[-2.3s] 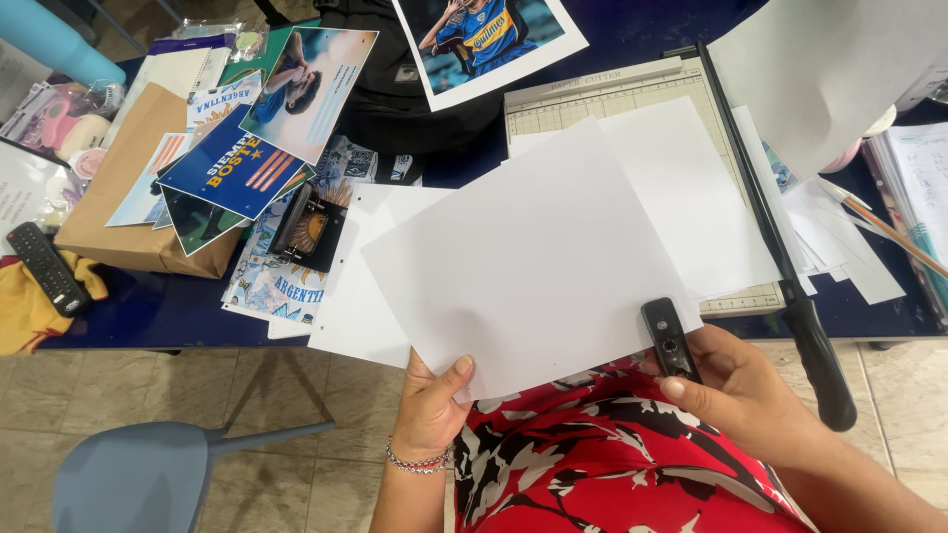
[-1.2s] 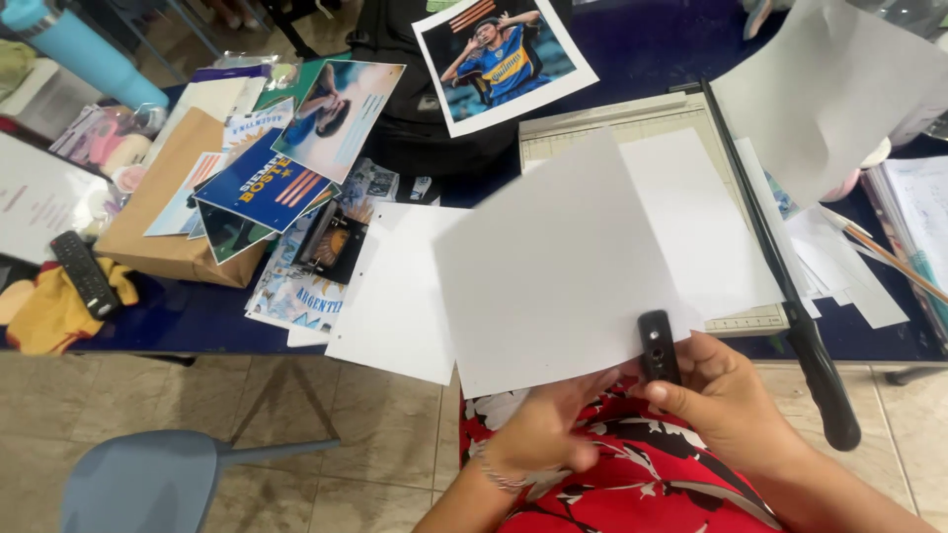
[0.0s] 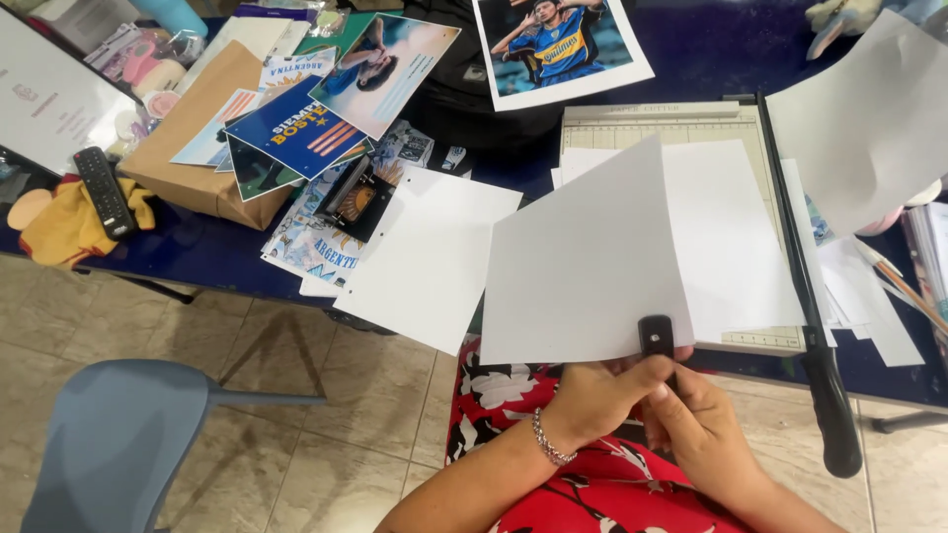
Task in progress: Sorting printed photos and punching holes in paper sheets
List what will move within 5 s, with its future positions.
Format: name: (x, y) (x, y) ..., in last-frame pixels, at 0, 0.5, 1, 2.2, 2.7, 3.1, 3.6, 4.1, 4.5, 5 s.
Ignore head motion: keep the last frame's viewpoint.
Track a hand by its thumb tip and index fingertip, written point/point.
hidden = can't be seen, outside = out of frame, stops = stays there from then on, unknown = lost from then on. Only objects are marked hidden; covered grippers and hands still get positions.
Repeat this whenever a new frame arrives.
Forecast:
white paper sheet: (585, 264) (538, 267) (545, 274) (550, 262) (550, 267) (551, 272) (556, 271) (553, 267) (544, 255) (570, 244)
small black handheld hole punch: (659, 352) (646, 351) (647, 359) (648, 371) (648, 373) (649, 373) (653, 374) (670, 365) (668, 371) (604, 395)
left hand: (657, 364)/(668, 385) (587, 319)/(653, 366) (591, 323)/(618, 381) (593, 325)/(591, 380) (594, 324)/(595, 377) (595, 327)/(588, 378) (599, 331)/(631, 375) (502, 328)/(540, 322) (491, 322)/(529, 314) (526, 329)/(558, 391)
right hand: (653, 389)/(649, 413) (645, 383)/(628, 400) (644, 399)/(637, 364) (642, 412)/(634, 369) (642, 411)/(637, 380) (644, 404)/(640, 397) (648, 399)/(646, 400) (665, 390)/(662, 390) (665, 396)/(643, 375) (607, 427)/(590, 374)

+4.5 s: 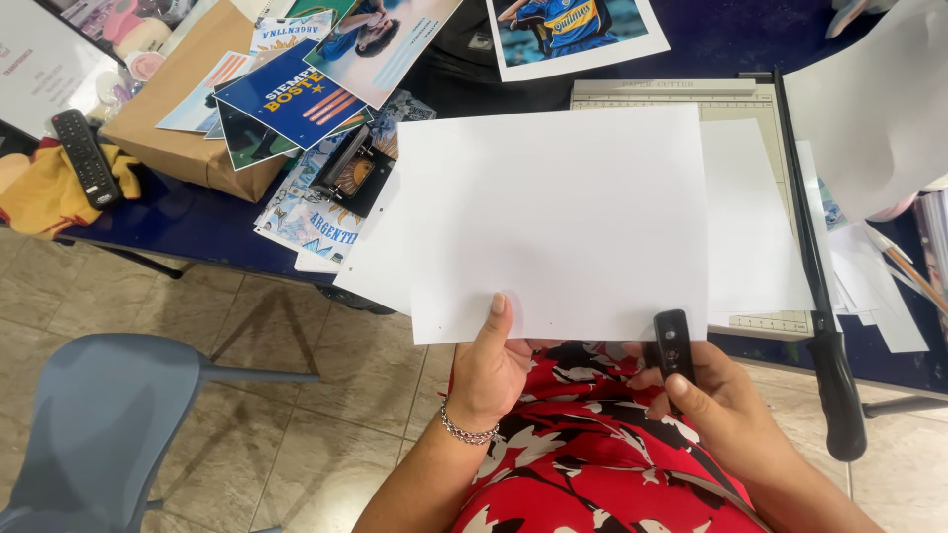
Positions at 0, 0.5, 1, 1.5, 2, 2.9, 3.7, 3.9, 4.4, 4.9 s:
white paper sheet: (555, 227) (583, 216) (598, 211) (607, 223) (607, 224) (598, 229) (607, 224) (601, 226) (616, 219) (596, 228)
small black handheld hole punch: (674, 349) (608, 371) (614, 353) (621, 348) (619, 348) (621, 343) (621, 345) (622, 345) (630, 344) (631, 338)
left hand: (497, 294)/(536, 288) (534, 303)/(564, 367) (549, 299)/(573, 348) (557, 305)/(585, 353) (559, 305)/(564, 375) (566, 308)/(572, 369) (561, 308)/(576, 379) (561, 308)/(614, 348) (570, 314)/(594, 388) (585, 316)/(578, 382)
right hand: (670, 375)/(648, 353) (612, 403)/(594, 351) (607, 384)/(590, 348) (613, 377)/(602, 353) (611, 377)/(604, 355) (618, 373)/(612, 363) (618, 374)/(613, 366) (617, 374)/(612, 365) (624, 369)/(626, 367) (625, 364)/(625, 366)

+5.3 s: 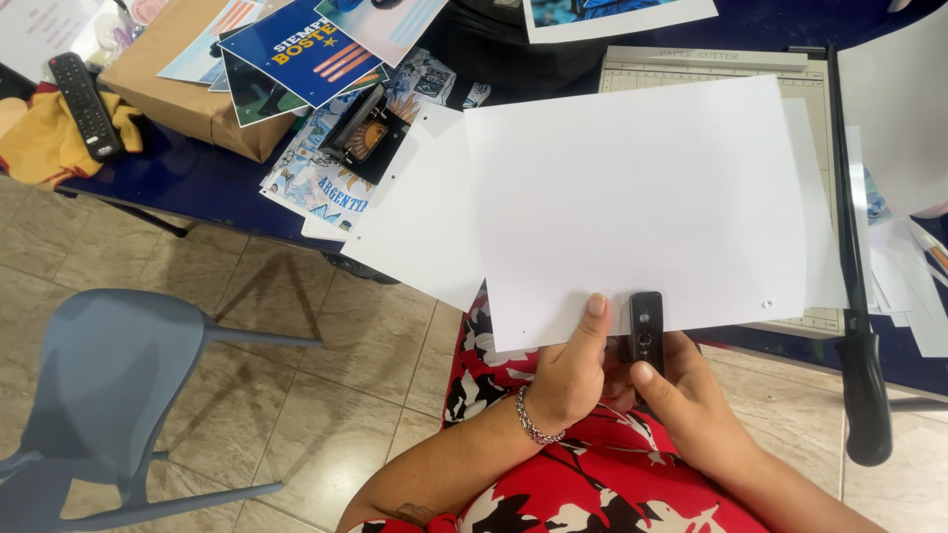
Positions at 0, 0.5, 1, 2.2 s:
left hand: (600, 297)/(590, 371) (596, 310)/(610, 339) (595, 308)/(601, 354) (595, 313)/(611, 354)
right hand: (639, 370)/(622, 355) (635, 373)/(614, 355) (635, 371)/(612, 365) (633, 370)/(618, 380)

